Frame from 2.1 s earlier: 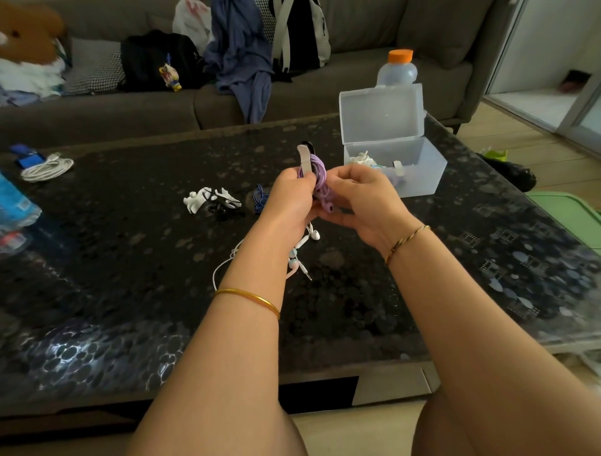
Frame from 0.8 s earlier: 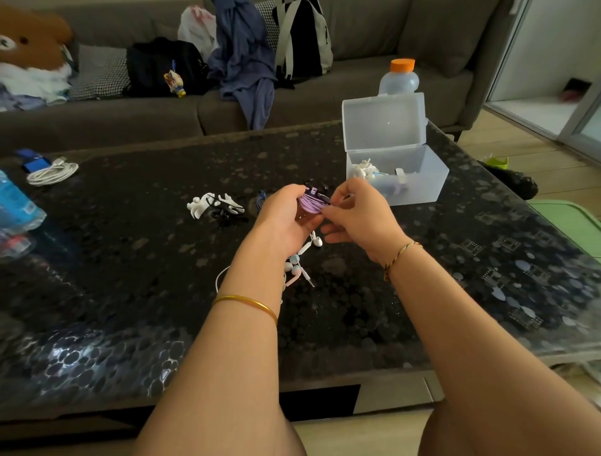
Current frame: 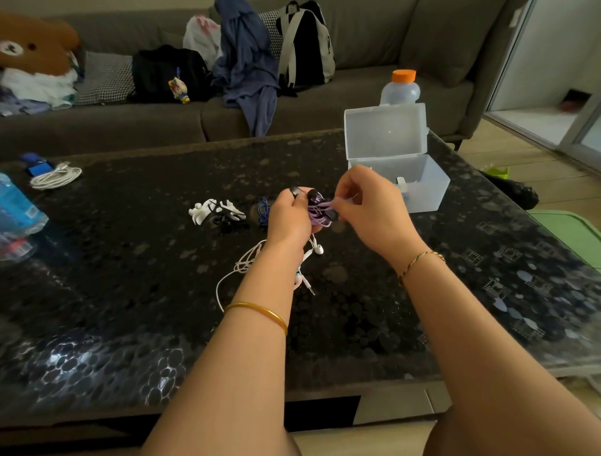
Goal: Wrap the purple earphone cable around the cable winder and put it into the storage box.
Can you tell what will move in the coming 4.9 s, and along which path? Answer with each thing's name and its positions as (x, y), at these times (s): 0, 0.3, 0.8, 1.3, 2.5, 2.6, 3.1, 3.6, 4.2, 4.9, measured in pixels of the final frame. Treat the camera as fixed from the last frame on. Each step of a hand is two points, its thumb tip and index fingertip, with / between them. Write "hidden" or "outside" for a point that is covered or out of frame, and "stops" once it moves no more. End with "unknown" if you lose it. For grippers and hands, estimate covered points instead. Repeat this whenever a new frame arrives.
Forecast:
purple earphones on cable winder: (319, 209) (318, 209) (329, 214) (331, 220) (333, 210) (333, 209) (327, 206) (341, 208) (360, 219) (355, 217)
left hand: (299, 194)/(309, 193) (298, 192)/(306, 194) (312, 195)/(324, 203) (318, 205)/(335, 208) (335, 186)/(335, 202) (328, 188)/(333, 200) (317, 189)/(323, 202) (332, 195)/(339, 205) (353, 210)/(361, 207) (348, 209)/(361, 204)
right hand: (339, 197)/(337, 192) (338, 194)/(338, 190) (339, 188)/(340, 187) (335, 195)/(337, 192) (346, 190)/(343, 185) (345, 190)/(337, 189) (327, 209)/(325, 196) (347, 181)/(346, 174) (354, 183)/(350, 192) (356, 192)/(352, 187)

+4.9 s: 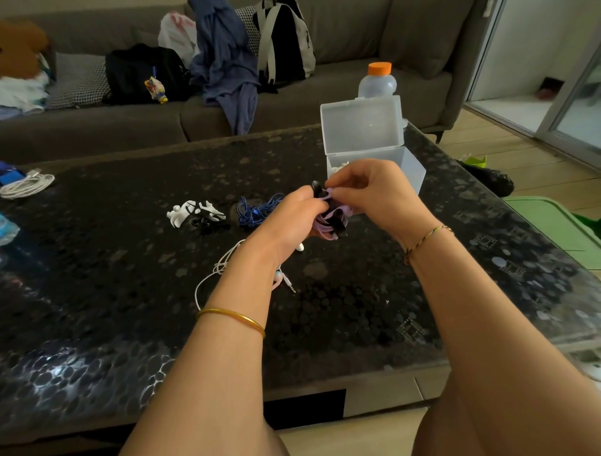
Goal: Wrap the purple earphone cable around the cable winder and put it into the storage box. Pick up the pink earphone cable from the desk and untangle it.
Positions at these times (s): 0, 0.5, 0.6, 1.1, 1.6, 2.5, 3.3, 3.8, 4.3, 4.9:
purple earphones on cable winder: (332, 212) (332, 206) (339, 205) (387, 147) (392, 171) (380, 181) stops
pink earphones with blue tips: (278, 280) (278, 280) (278, 280) (278, 280) (278, 280) (278, 280) (248, 278) (259, 232) (265, 223) (284, 229)
white wired earphones: (223, 263) (223, 263) (223, 263) (223, 263) (223, 263) (223, 263) (266, 243) (303, 273) stops
left hand: (323, 205)/(337, 199) (324, 197)/(332, 200) (336, 192)/(338, 194) (397, 134)/(392, 142) (392, 158)/(379, 157) (258, 192)/(270, 181) (245, 260)/(238, 247) (235, 217)/(245, 224) (254, 222)/(258, 220) (273, 235)/(276, 243)
right hand: (330, 187)/(326, 182) (334, 182)/(328, 188) (339, 181)/(332, 186) (394, 137)/(390, 149) (402, 151)/(403, 159) (307, 224)/(293, 225) (280, 196)/(267, 199) (346, 233)/(360, 227) (293, 243)/(285, 229) (311, 226)/(303, 230)

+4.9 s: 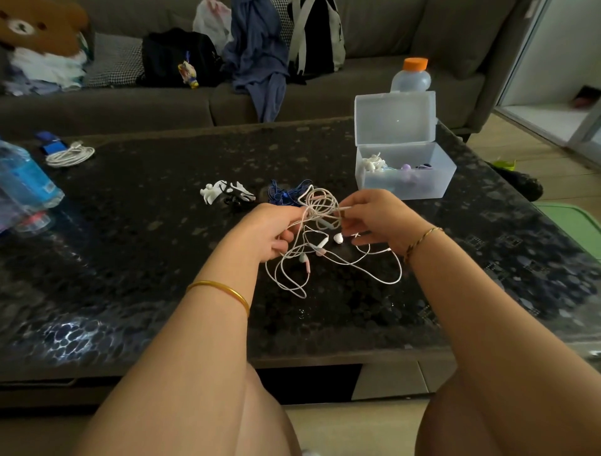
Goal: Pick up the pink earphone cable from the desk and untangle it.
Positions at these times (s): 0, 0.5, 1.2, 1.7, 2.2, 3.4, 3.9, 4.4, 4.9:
pink earphones with blue tips: (319, 209) (325, 208) (327, 212) (327, 207) (375, 203) (377, 242) (363, 251) (364, 276) (370, 270)
white wired earphones: (338, 250) (337, 247) (333, 243) (333, 245) (325, 239) (321, 245) (318, 245) (294, 242) (322, 248)
left hand: (305, 216)/(307, 223) (313, 216)/(327, 211) (327, 204)/(330, 195) (310, 193)/(322, 186) (304, 187)/(308, 203) (289, 241)/(295, 229) (292, 234)/(289, 234) (260, 227)/(258, 233) (323, 243)/(331, 227)
right hand: (343, 210)/(335, 212) (340, 209)/(335, 204) (329, 197)/(326, 202) (353, 199)/(350, 200) (392, 180)/(390, 180) (401, 194)/(406, 178) (397, 202)/(392, 176) (332, 263)/(346, 248) (332, 244)/(335, 246)

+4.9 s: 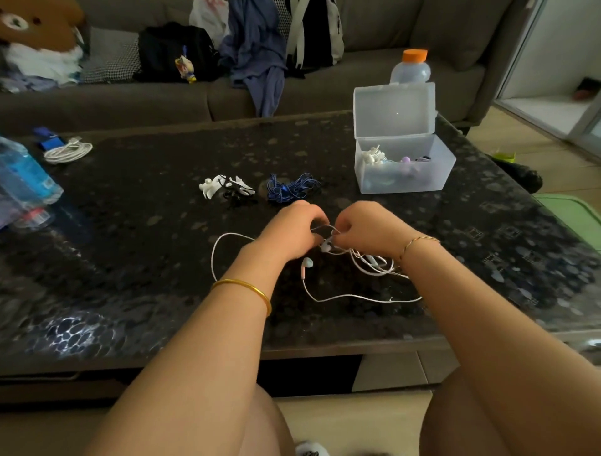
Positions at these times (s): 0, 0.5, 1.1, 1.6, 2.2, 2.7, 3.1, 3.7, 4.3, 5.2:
pink earphones with blue tips: (369, 262) (372, 237) (367, 235) (366, 233) (376, 235) (347, 223) (341, 223) (369, 229) (370, 220) (380, 236)
white wired earphones: (321, 241) (314, 223) (287, 200) (327, 235) (330, 232) (318, 209) (317, 208) (290, 230) (251, 251) (262, 244)
left hand: (323, 236)/(330, 220) (330, 209)/(322, 212) (223, 172)/(221, 163) (329, 217)/(310, 174) (349, 206)/(330, 223) (308, 159)/(311, 172) (309, 160)/(318, 166) (273, 176)/(262, 176) (319, 230)/(320, 225) (249, 184)/(253, 183)
right hand: (331, 236)/(334, 238) (348, 189)/(355, 205) (376, 205)/(363, 209) (372, 194)/(352, 197) (393, 189)/(369, 178) (361, 220)/(355, 215) (349, 207)/(333, 195) (379, 205)/(381, 216) (391, 182)/(391, 190) (396, 204)/(403, 210)

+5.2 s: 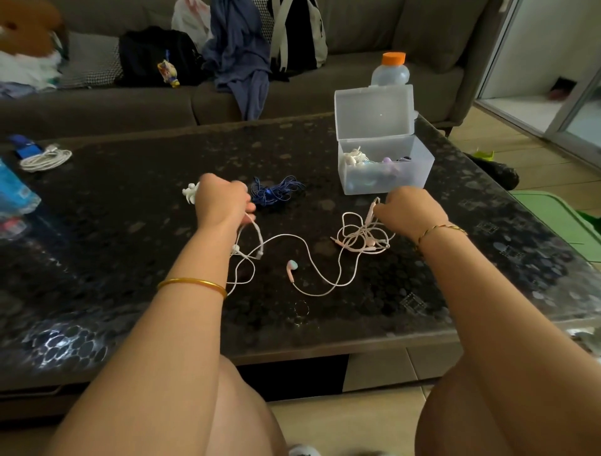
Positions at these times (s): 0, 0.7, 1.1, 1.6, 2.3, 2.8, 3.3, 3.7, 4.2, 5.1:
pink earphones with blue tips: (363, 236) (391, 229) (360, 246) (352, 241) (352, 230) stops
white wired earphones: (247, 247) (248, 244) (236, 244) (274, 195) (270, 224) (271, 236) (266, 208) (258, 202) (231, 228) (243, 252)
left hand: (232, 188)/(236, 187) (237, 223)/(214, 209) (308, 251)/(321, 254) (246, 163)/(248, 165) (271, 171)/(273, 171) (266, 210)/(269, 194) (252, 207)/(254, 218) (204, 207)/(206, 209) (201, 193)/(205, 202) (211, 150)/(211, 140)
right hand: (378, 204)/(386, 210) (313, 225)/(296, 219) (345, 230)/(336, 227) (357, 246)/(343, 234) (303, 171)/(279, 207) (285, 173)/(282, 194) (337, 142)/(325, 147) (334, 156)/(324, 166) (235, 180)/(237, 163) (231, 221)/(230, 236)

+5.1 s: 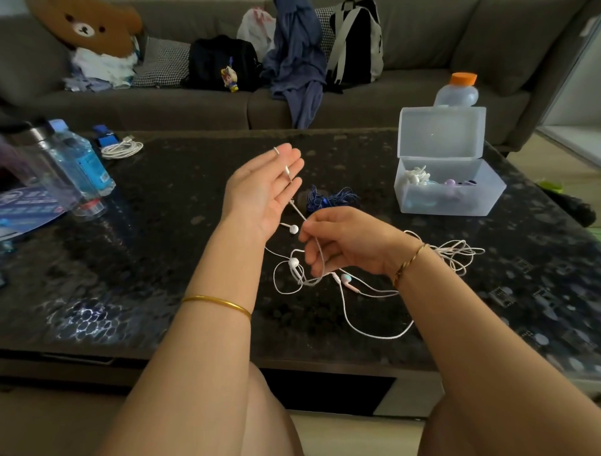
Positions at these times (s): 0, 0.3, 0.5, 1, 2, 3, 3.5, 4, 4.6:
white wired earphones: (308, 259) (333, 252) (334, 250) (328, 262) (344, 254) (327, 184) (334, 198) (320, 177) (341, 186)
left hand: (292, 156)/(293, 148) (301, 171)/(306, 159) (288, 163)/(293, 156) (276, 158)/(277, 151) (344, 171)/(362, 169) (315, 163)/(329, 155) (324, 188)/(339, 197) (311, 158)/(328, 151) (331, 173)/(349, 190)
right hand: (300, 227)/(298, 241) (323, 198)/(319, 210) (330, 206)/(328, 215) (320, 231)/(319, 242) (350, 186)/(344, 199) (339, 194)/(333, 216) (347, 185)/(345, 209) (337, 208)/(333, 224) (356, 169)/(353, 183)

